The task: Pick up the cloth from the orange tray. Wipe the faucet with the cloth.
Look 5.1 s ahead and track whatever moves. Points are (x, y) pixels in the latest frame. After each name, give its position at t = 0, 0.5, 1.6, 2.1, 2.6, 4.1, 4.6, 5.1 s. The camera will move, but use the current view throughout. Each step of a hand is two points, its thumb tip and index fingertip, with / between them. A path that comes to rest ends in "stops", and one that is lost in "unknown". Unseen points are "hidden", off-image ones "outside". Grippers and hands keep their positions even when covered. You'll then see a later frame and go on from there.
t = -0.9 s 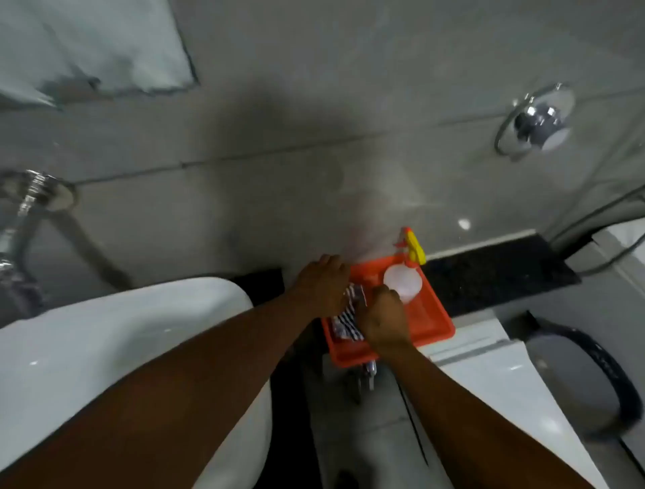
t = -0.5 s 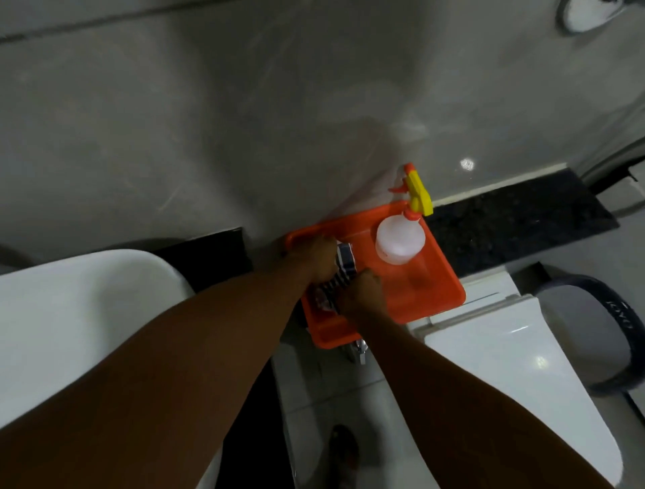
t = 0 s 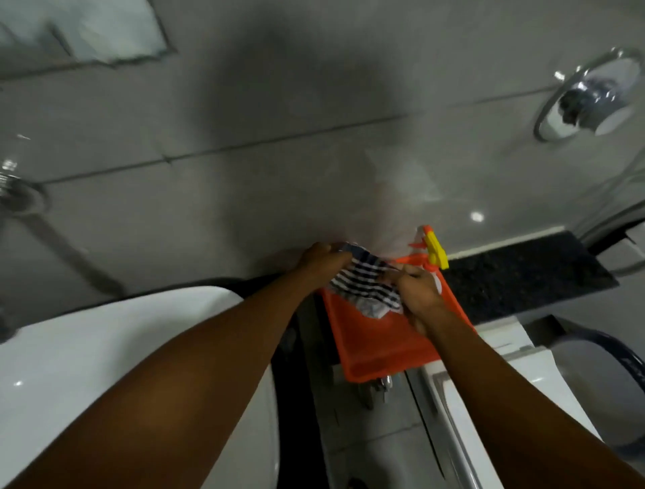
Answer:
black and white checkered cloth: (366, 282) (43, 212) (50, 207) (29, 220) (12, 335) (20, 227) outside (15, 390)
left hand: (350, 262)/(351, 264) outside (33, 200)/(37, 214) (6, 208)/(46, 219) outside/(37, 296) outside/(44, 199) outside/(16, 290) outside/(59, 324)
right hand: (381, 281)/(379, 273) (67, 203)/(97, 191) (129, 168)/(110, 103) (125, 163)/(100, 97) (127, 168)/(99, 100) (128, 172)/(101, 106) (130, 176)/(106, 108) outside/(5, 372)

